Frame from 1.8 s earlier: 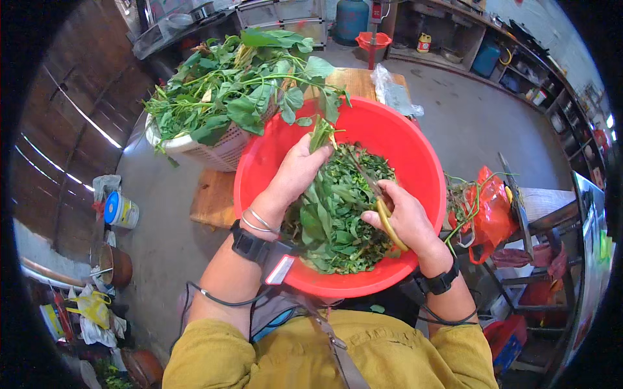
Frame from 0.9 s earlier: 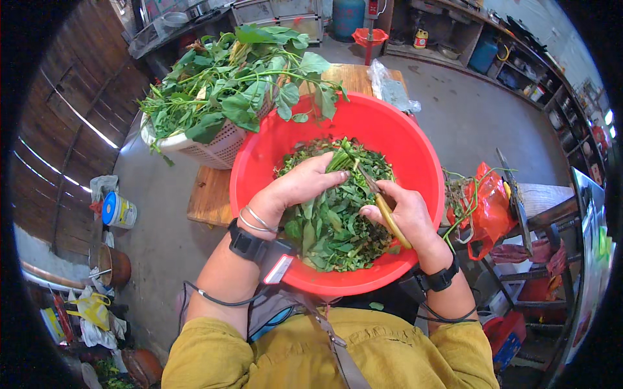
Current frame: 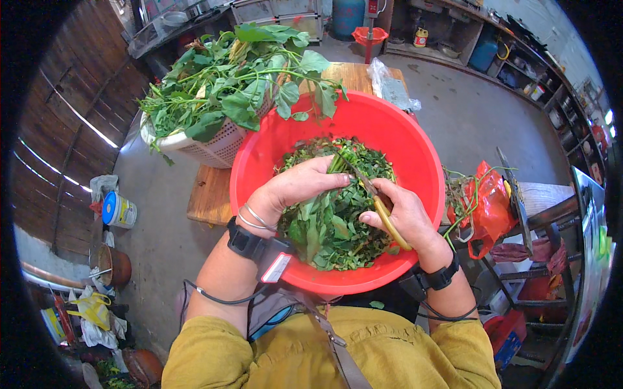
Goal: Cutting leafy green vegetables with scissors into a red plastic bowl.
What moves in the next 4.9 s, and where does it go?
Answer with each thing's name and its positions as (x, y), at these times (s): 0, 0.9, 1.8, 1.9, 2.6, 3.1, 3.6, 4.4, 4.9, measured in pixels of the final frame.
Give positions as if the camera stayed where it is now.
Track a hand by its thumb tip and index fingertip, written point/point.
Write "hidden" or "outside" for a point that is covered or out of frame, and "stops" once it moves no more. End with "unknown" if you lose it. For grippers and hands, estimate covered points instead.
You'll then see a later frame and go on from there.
yellow-handled scissors: (375, 195) (373, 195) (382, 187) (382, 186) (386, 186) (401, 180) (392, 178) (378, 193) (378, 190)
bunch of leafy green stems: (320, 196) (323, 190) (336, 195) (339, 197) (349, 217) (353, 209) (346, 204) (323, 192) (323, 184)
left hand: (352, 179)/(363, 173) (344, 171)/(354, 155) (358, 186)/(350, 139) (362, 192)/(352, 140) (379, 217)/(372, 150) (375, 218)/(376, 196) (367, 188)/(370, 191) (343, 158)/(351, 158) (328, 153)/(339, 151)
right hand: (359, 218)/(372, 187) (358, 217)/(373, 184) (364, 205)/(377, 178) (365, 206)/(377, 178) (372, 204)/(379, 170) (381, 197)/(394, 164) (371, 197)/(386, 164) (359, 217)/(371, 179) (363, 210)/(374, 175)

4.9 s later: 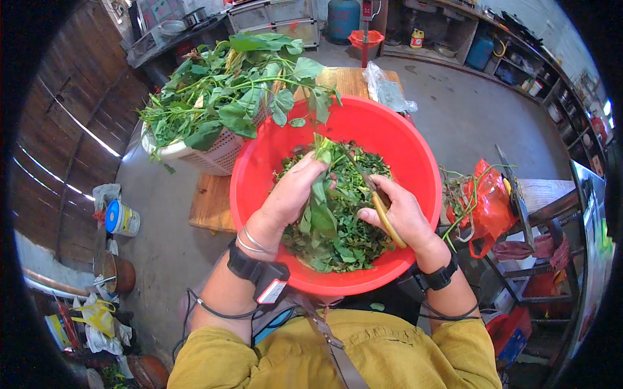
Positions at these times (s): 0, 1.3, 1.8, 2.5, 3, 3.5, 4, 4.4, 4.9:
yellow-handled scissors: (374, 193) (371, 198) (371, 200) (372, 195) (369, 201) (370, 195) (372, 195) (389, 185) (375, 194)
bunch of leafy green stems: (319, 188) (315, 190) (319, 203) (317, 195) (317, 207) (319, 202) (341, 220) (351, 211) (318, 178)
left hand: (323, 157)/(335, 156) (324, 155)/(333, 149) (343, 177)/(349, 167) (337, 174)/(341, 159) (342, 193)/(350, 185) (344, 186)/(347, 174) (375, 227)/(364, 171) (368, 227)/(374, 211) (335, 160)/(341, 169)
right hand: (359, 212)/(370, 178) (356, 221)/(367, 182) (354, 225)/(367, 187) (358, 213)/(369, 183) (353, 229)/(365, 187) (356, 217)/(367, 192) (361, 215)/(363, 182) (372, 201)/(377, 173) (356, 221)/(369, 179)

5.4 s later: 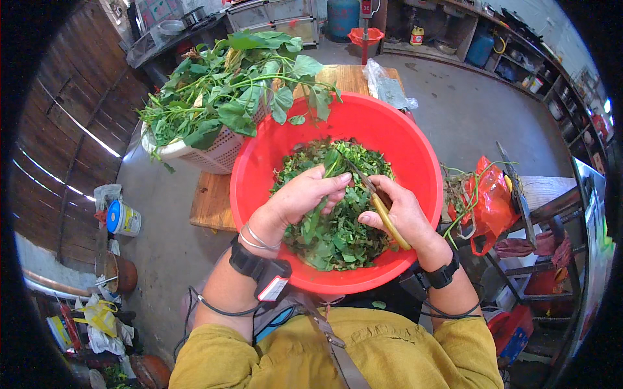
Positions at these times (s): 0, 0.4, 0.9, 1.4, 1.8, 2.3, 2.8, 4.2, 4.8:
bunch of leafy green stems: (320, 189) (322, 188) (320, 191) (320, 195) (315, 182) (315, 182) (316, 198) (317, 196) (312, 179)
left hand: (347, 177)/(346, 184) (347, 177)/(345, 184) (342, 180)/(341, 181) (344, 189)/(339, 197) (336, 169)/(335, 174) (336, 165)/(335, 174) (345, 192)/(343, 197) (345, 191)/(349, 198) (329, 165)/(329, 141)

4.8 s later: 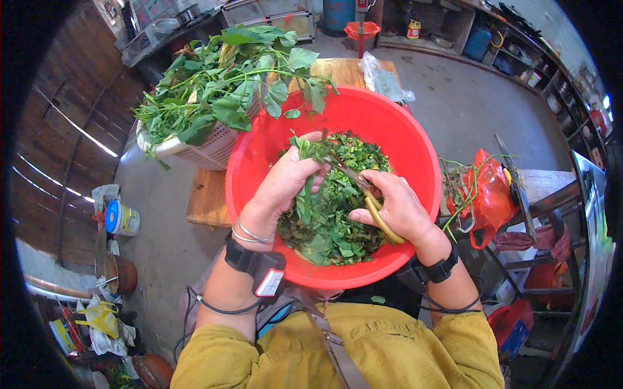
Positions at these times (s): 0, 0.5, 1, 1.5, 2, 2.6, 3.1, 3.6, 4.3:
yellow-handled scissors: (367, 192) (363, 198) (363, 201) (365, 201) (367, 189) (387, 179) (376, 184) (361, 201) (363, 199)
bunch of leafy green stems: (308, 173) (312, 189) (311, 194) (311, 195) (340, 200) (351, 199) (334, 196) (310, 182) (306, 182)
left hand: (324, 158)/(324, 134) (340, 182)/(328, 135) (343, 194)/(337, 151) (340, 191)/(348, 185) (365, 213)/(354, 158) (364, 211)/(369, 202) (334, 200)/(341, 201) (313, 180)/(321, 181) (315, 181)/(321, 182)
right hand: (353, 216)/(363, 178) (351, 225)/(359, 187) (350, 225)/(357, 185) (353, 216)/(360, 187) (351, 211)/(357, 177) (370, 194)/(373, 171) (358, 202)/(362, 175) (347, 234)/(357, 188) (348, 217)/(360, 193)

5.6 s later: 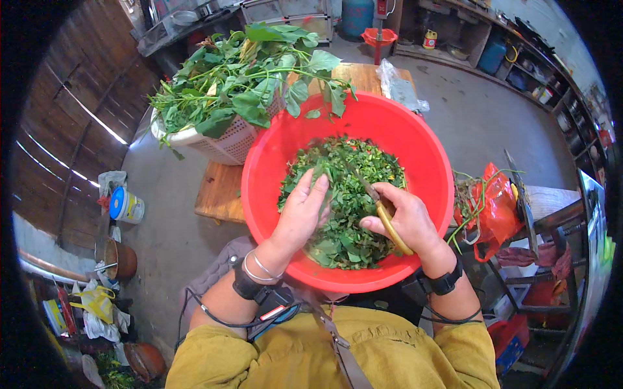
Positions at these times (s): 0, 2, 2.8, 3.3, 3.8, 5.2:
bunch of leafy green stems: (320, 183) (325, 190) (329, 196) (322, 180) stops
left hand: (326, 178)/(332, 173) (337, 188)/(343, 181) (336, 191)/(343, 188) (325, 181)/(334, 179) (330, 185)/(336, 182) (333, 185)/(341, 181)
right hand: (361, 223)/(376, 196) (358, 231)/(371, 203) (358, 237)/(371, 193) (359, 227)/(372, 192) (358, 239)/(372, 191) (358, 230)/(372, 200)

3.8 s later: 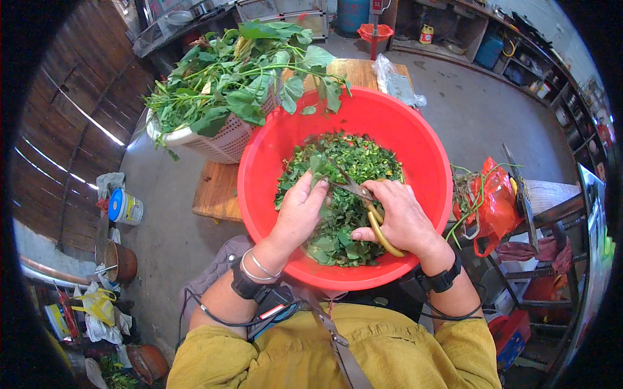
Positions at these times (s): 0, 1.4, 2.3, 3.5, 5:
right hand: (355, 236)/(368, 187) (355, 227)/(369, 195) (355, 228)/(368, 194) (358, 221)/(372, 189) (355, 232)/(367, 190)

